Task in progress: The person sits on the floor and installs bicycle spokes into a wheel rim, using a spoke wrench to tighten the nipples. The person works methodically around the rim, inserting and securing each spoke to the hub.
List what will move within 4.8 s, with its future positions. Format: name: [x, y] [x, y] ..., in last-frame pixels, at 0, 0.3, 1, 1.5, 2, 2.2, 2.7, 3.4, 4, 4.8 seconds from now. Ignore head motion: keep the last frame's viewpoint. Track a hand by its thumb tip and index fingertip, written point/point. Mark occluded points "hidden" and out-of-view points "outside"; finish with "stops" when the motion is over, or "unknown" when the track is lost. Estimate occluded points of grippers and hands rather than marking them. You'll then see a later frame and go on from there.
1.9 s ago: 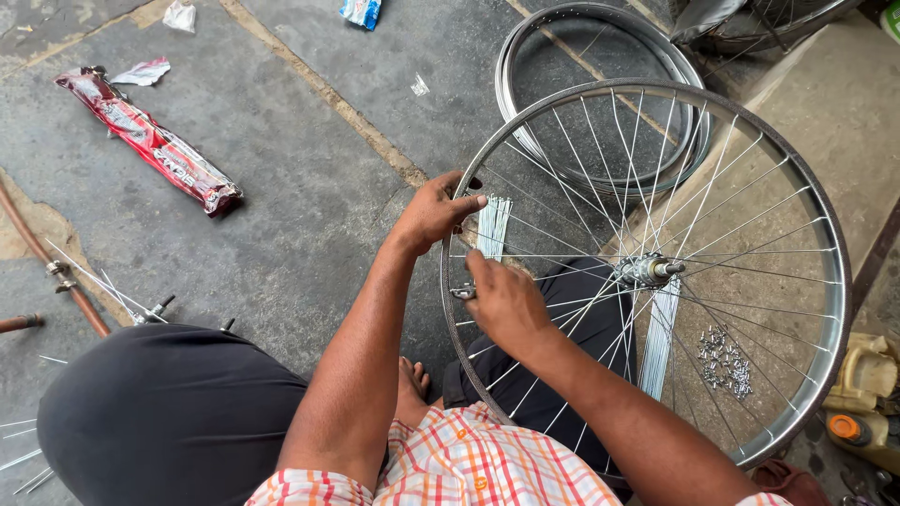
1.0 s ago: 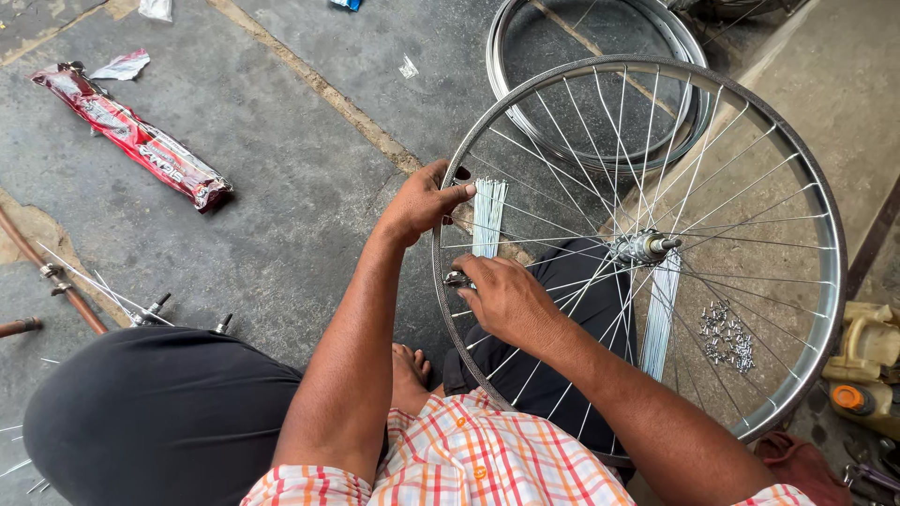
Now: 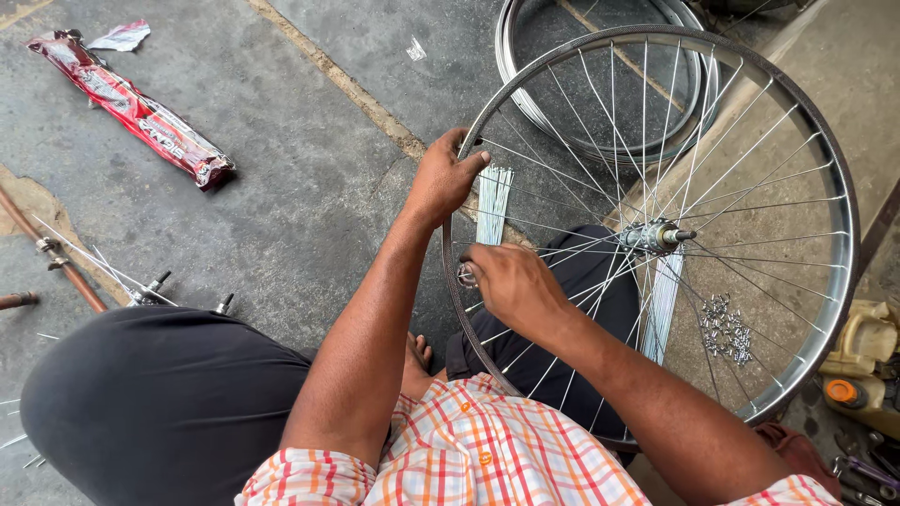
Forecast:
round metal spoke wrench: [468, 274] [475, 278] [481, 277] [480, 280] [469, 281] [471, 279] [472, 279] [461, 285] [473, 306] [458, 292]
left hand: [489, 156]/[473, 136] [494, 157]/[478, 136] [495, 158]/[482, 139] [493, 160]/[479, 142] [490, 160]/[477, 140] [488, 161]/[475, 140] [486, 164]/[472, 145] [482, 165]/[470, 147] [485, 168]/[468, 168] [466, 163]/[452, 161]
right hand: [470, 272]/[472, 265] [481, 283]/[478, 252] [484, 296]/[488, 266] [485, 287]/[484, 256] [476, 295]/[476, 255] [474, 301]/[477, 265] [472, 301]/[477, 261] [466, 300]/[467, 270] [474, 333]/[477, 307] [461, 292]/[465, 285]

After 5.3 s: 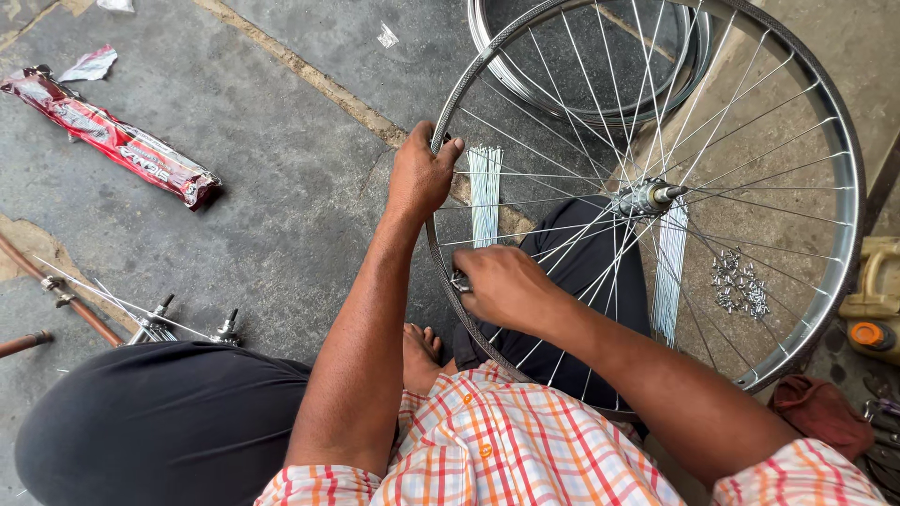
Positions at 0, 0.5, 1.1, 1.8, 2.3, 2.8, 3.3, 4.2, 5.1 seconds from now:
spoked bicycle wheel: [643, 200] [646, 199] [649, 200] [649, 197] [652, 194] [653, 193] [657, 191] stops
round metal spoke wrench: [460, 281] [462, 281] [468, 277] [465, 286] [495, 297] [482, 274] stops
left hand: [459, 141]/[440, 140] [458, 144]/[438, 140] [459, 144]/[440, 144] [464, 140]/[448, 150] [469, 135]/[451, 147] [474, 133]/[451, 143] [479, 132]/[460, 145] stops
right hand: [466, 294]/[468, 269] [468, 299]/[468, 269] [471, 295]/[475, 264] [480, 287]/[472, 261] [502, 301]/[500, 283] [485, 271]/[486, 260] [492, 282]/[485, 256] [493, 290]/[490, 255] [494, 292]/[490, 259]

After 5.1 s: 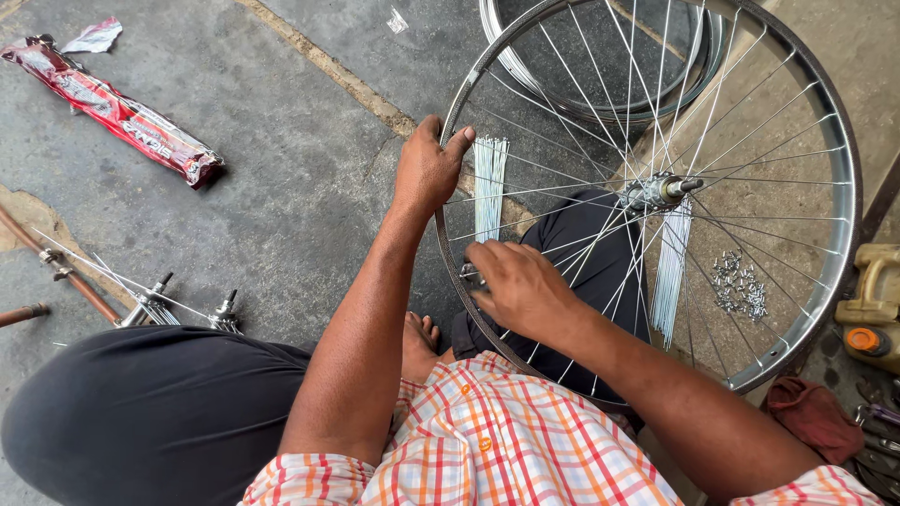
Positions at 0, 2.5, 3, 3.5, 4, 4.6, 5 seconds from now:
spoked bicycle wheel: [650, 194] hidden hidden [566, 184] [680, 205] [675, 216] [676, 217]
round metal spoke wrench: [471, 275] hidden hidden outside [534, 291] [499, 267] [481, 280]
right hand: [477, 292]/[474, 259] outside outside outside [537, 324]/[542, 301] [504, 290]/[507, 270] [485, 276]/[484, 266]

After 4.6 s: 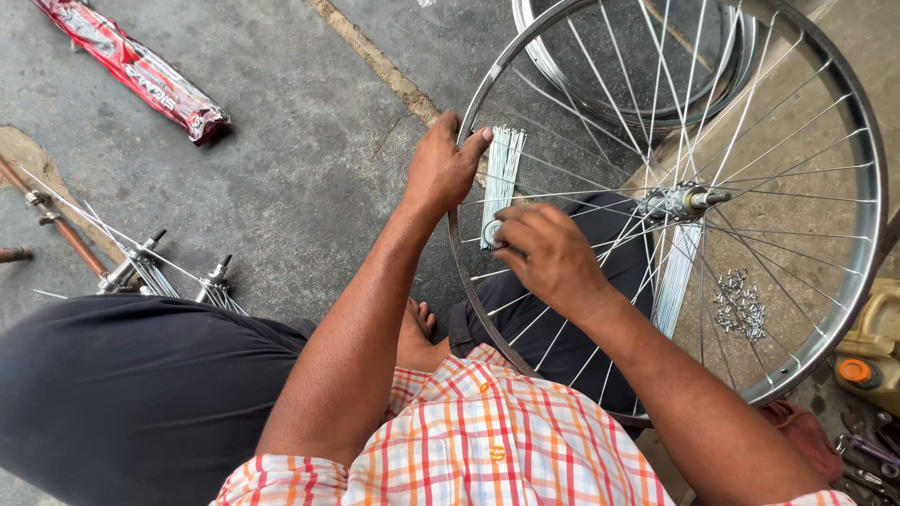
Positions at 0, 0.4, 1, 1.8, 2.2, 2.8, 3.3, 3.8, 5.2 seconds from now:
round metal spoke wrench: [494, 233] [474, 247] [473, 267] [471, 271] [472, 273] [481, 269] [480, 271] stops
right hand: [497, 256]/[501, 237] [479, 242]/[478, 233] [482, 283]/[482, 257] [484, 275]/[479, 253] [482, 282]/[483, 258] [486, 290]/[493, 262] [487, 284]/[491, 250] [484, 285]/[485, 247] [483, 299]/[486, 273]

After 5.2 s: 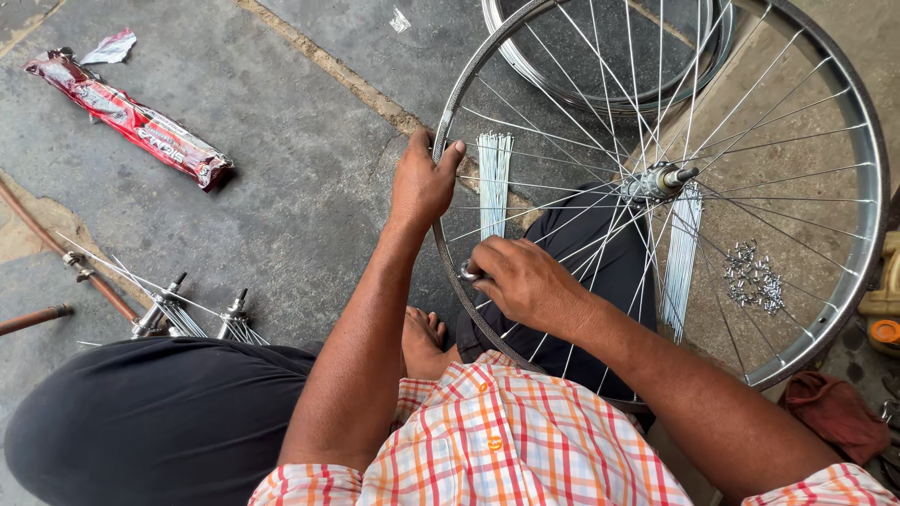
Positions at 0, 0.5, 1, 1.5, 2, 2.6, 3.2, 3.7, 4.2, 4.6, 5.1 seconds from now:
round metal spoke wrench: [470, 271] [488, 240] [468, 265] [467, 266] [470, 265] [473, 265] [467, 262] [466, 263] [465, 264] [464, 266] [466, 272]
left hand: [461, 142]/[440, 148] [456, 132]/[438, 135] [459, 124]/[442, 130] [462, 123]/[442, 126] [461, 121]/[439, 120] [464, 119]/[443, 118] [462, 119]/[440, 118] [461, 121]/[439, 122] stops
right hand: [478, 293]/[478, 267] [496, 270]/[494, 250] [473, 267]/[471, 256] [481, 292]/[472, 258] [476, 288]/[473, 257] [485, 267]/[478, 244] [476, 290]/[470, 258] [473, 289]/[473, 260] [473, 285]/[470, 253] stops

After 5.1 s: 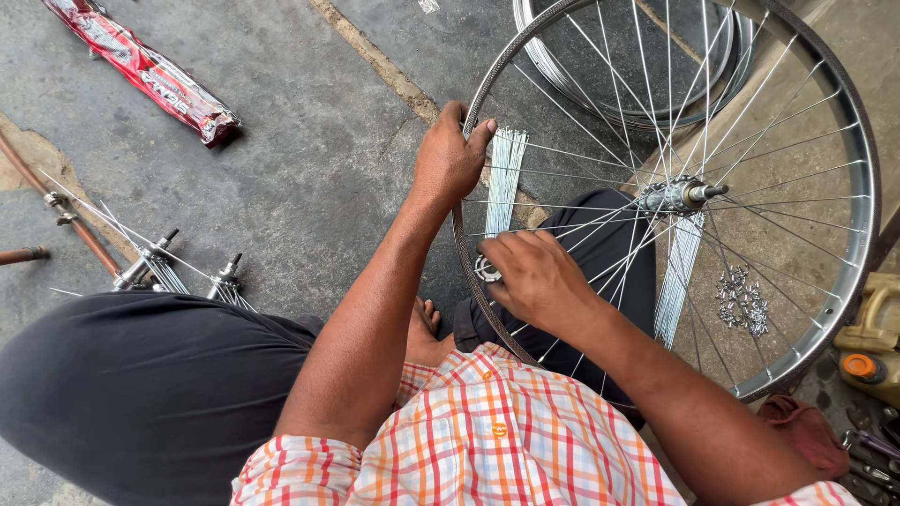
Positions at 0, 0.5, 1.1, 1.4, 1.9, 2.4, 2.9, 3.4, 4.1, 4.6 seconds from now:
round metal spoke wrench: [487, 268] [492, 281] [499, 295] [492, 300] [488, 303] [485, 303] [484, 303] [490, 302] [483, 305] [479, 306]
left hand: [493, 119]/[470, 119] [486, 128]/[467, 130] [489, 130]/[472, 134] [489, 134]/[470, 134] [487, 137]/[469, 141] [486, 138]/[467, 143] [484, 138]/[466, 138] [479, 139]/[462, 141] [474, 146]/[457, 149] [473, 146]/[457, 147]
right hand: [493, 288]/[487, 251] [515, 304]/[515, 294] [505, 292]/[505, 284] [508, 303]/[502, 277] [502, 306]/[498, 287] [501, 306]/[496, 288] [499, 313]/[495, 288] [497, 312]/[494, 285] [495, 309]/[487, 281] [491, 316]/[484, 282]

